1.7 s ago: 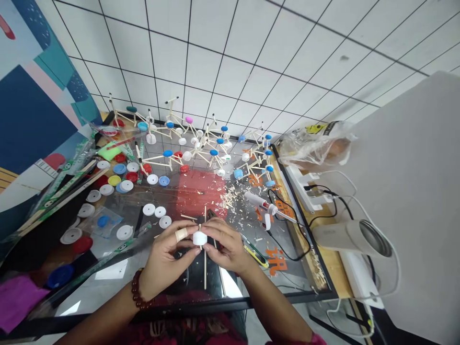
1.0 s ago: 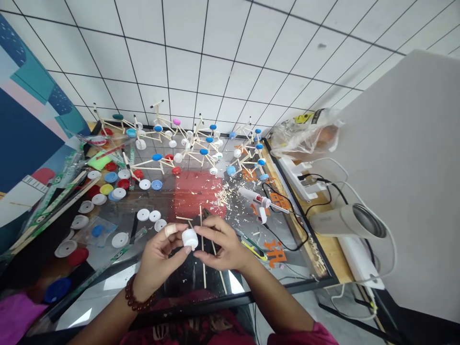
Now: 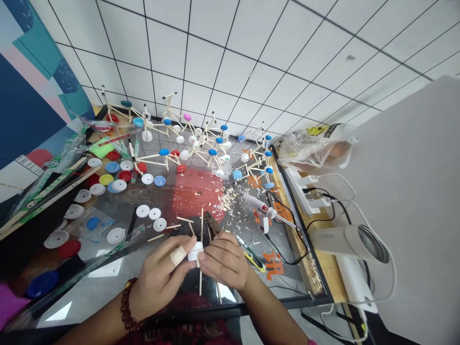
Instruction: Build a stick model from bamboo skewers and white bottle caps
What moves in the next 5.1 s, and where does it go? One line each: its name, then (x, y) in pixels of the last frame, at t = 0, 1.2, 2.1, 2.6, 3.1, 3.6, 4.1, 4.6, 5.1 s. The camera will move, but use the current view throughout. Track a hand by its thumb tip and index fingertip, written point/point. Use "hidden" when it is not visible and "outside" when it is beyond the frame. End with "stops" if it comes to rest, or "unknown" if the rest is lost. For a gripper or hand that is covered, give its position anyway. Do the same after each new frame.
white bottle-cap wheel on a short skewer: (195, 251) (196, 253) (196, 246) (196, 251) (200, 247) (191, 240) (180, 227) (171, 223) (192, 265)
left hand: (187, 259)/(199, 240) (185, 259)/(199, 242) (189, 245)/(194, 235) (199, 258)/(196, 244) (198, 253)/(197, 240) (191, 245)/(189, 235) (180, 233)/(179, 223) (171, 231)/(170, 215) (191, 271)/(194, 260)
right hand: (201, 264)/(197, 262) (200, 265)/(200, 243) (196, 251)/(194, 238) (196, 257)/(194, 244) (200, 252)/(201, 241) (193, 261)/(201, 229) (259, 229)/(266, 222) (255, 225)/(258, 223) (197, 280)/(192, 250)

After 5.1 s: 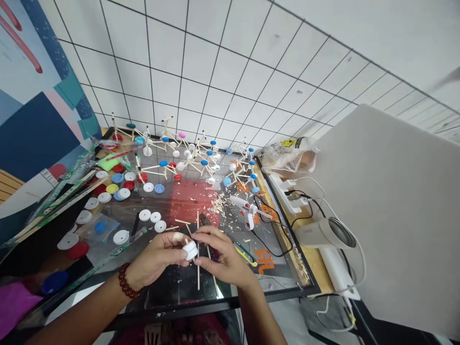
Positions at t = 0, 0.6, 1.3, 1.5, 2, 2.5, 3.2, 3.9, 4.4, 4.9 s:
white bottle-cap wheel on a short skewer: (190, 250) (192, 239) (189, 242) (190, 244) (191, 245) (177, 233) (188, 242) (187, 243) (192, 244) (192, 243)
left hand: (190, 254)/(192, 247) (189, 247)/(186, 233) (185, 250)/(189, 235) (186, 252)/(191, 234) (186, 253)/(189, 239) (173, 233)/(179, 231) (183, 242)/(184, 237) (181, 250)/(190, 238) (187, 249)/(194, 238) (185, 249)/(194, 238)
right hand: (195, 262)/(190, 237) (196, 246)/(192, 234) (195, 250)/(195, 228) (197, 249)/(193, 235) (195, 251)/(193, 238) (188, 254)/(196, 225) (184, 252)/(187, 230) (195, 242)/(189, 242) (192, 244)/(188, 251) (190, 248)/(191, 247)

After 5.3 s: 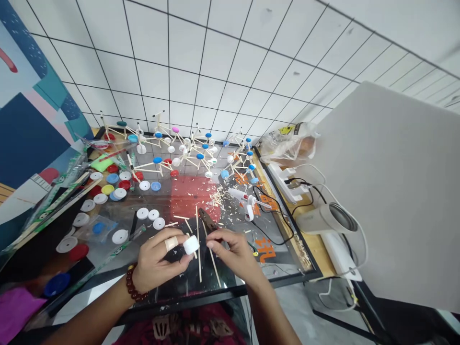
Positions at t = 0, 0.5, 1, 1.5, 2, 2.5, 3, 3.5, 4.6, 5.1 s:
white bottle-cap wheel on a short skewer: (191, 245) (188, 244) (187, 244) (189, 248) (185, 248) (185, 250) (174, 228) (171, 220) stops
white hot glue gun: (243, 198) (243, 198) (243, 198) (243, 198) (243, 198) (243, 198) (244, 199) (230, 205) (209, 225) (211, 223)
left hand: (186, 249)/(188, 239) (184, 249)/(186, 238) (183, 249)/(184, 238) (187, 254)/(188, 242) (180, 244)/(185, 243) (180, 249)/(186, 246) (169, 234)/(171, 224) (166, 226)/(169, 218) (168, 225)/(171, 218) (170, 226)/(171, 218)
right hand: (210, 243)/(207, 241) (193, 250)/(190, 237) (194, 247)/(189, 235) (192, 256)/(189, 239) (183, 260)/(185, 230) (178, 263)/(176, 244) (243, 218)/(252, 223) (227, 216)/(223, 211) (212, 233)/(209, 224) (214, 232)/(210, 223)

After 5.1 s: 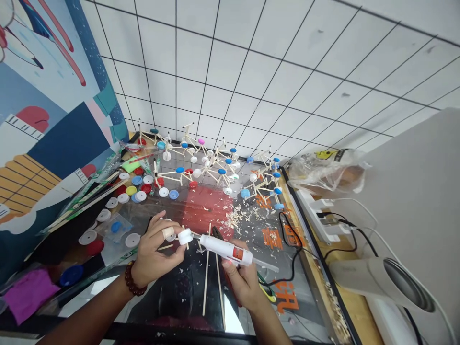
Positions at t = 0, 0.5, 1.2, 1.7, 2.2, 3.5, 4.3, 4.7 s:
white hot glue gun: (226, 249) (225, 253) (229, 253) (232, 251) (230, 256) (235, 258) (239, 260) (241, 261)
left hand: (181, 240)/(184, 234) (181, 240)/(184, 233) (180, 240)/(183, 234) (179, 237)/(180, 231) (177, 231)/(178, 228) (185, 232)/(188, 231) stops
right hand: (227, 259)/(224, 247) (223, 263)/(221, 250) (226, 263)/(225, 250) (228, 261)/(227, 249) (225, 266)/(223, 252) (229, 268)/(229, 255) stops

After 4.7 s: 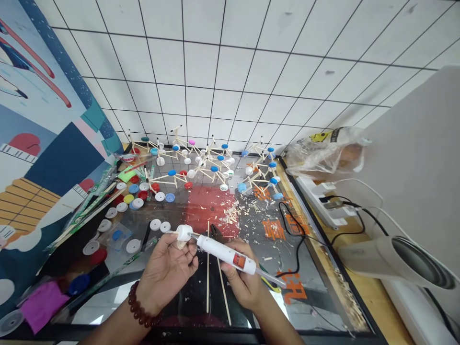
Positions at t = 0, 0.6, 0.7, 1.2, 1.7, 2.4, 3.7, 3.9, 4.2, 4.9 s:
white bottle-cap wheel on a short skewer: (184, 233) (186, 235) (185, 233) (181, 233) (174, 227) (172, 225) (196, 236) (197, 238) (184, 234) (189, 235)
white hot glue gun: (226, 255) (230, 258) (230, 260) (243, 247) (237, 247) (235, 247) (226, 235) (227, 235) (235, 250) (230, 231)
left hand: (182, 234)/(183, 236) (184, 237)/(184, 237) (183, 235)/(183, 235) (180, 239)/(169, 231) (176, 235)/(171, 224) (173, 229)/(173, 220) (196, 243)/(191, 237) (192, 242)/(195, 235) (183, 237)/(184, 232) (186, 240)/(187, 231)
right hand: (226, 265)/(223, 252) (230, 267)/(228, 254) (230, 269)/(228, 255) (241, 258)/(239, 246) (237, 257)/(235, 247) (233, 257)/(232, 246) (206, 246)/(211, 243) (209, 247)/(212, 243) (231, 258)/(228, 249) (209, 240)/(218, 238)

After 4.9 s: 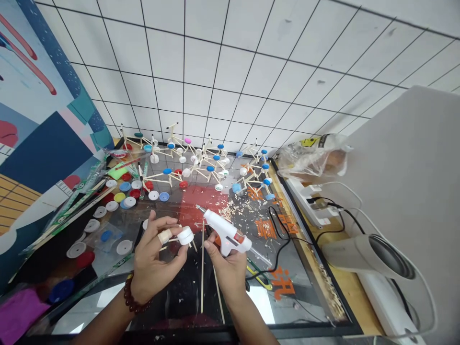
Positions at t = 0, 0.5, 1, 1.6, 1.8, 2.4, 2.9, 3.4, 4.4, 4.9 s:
white bottle-cap wheel on a short skewer: (185, 236) (193, 242) (183, 233) (181, 234) (181, 234) (181, 233) (182, 234) (182, 234) (179, 233) (178, 233)
white hot glue gun: (226, 231) (220, 232) (227, 249) (217, 259) (221, 258) (217, 261) (222, 256) (221, 261) (227, 257) (221, 259)
left hand: (182, 240)/(184, 232) (188, 248)/(194, 239) (179, 241)/(180, 229) (178, 240)/(180, 230) (178, 240)/(180, 229) (178, 240)/(179, 230) (177, 240)/(175, 227) (178, 241)/(174, 230) (174, 235)/(171, 219) (170, 231)/(175, 217)
right hand: (207, 240)/(214, 238) (200, 244)/(207, 242) (220, 257)/(220, 248) (214, 269)/(216, 259) (215, 267)/(217, 258) (214, 271)/(216, 262) (216, 265)/(216, 258) (216, 270)/(218, 261) (220, 265)/(221, 256) (217, 270)/(219, 261)

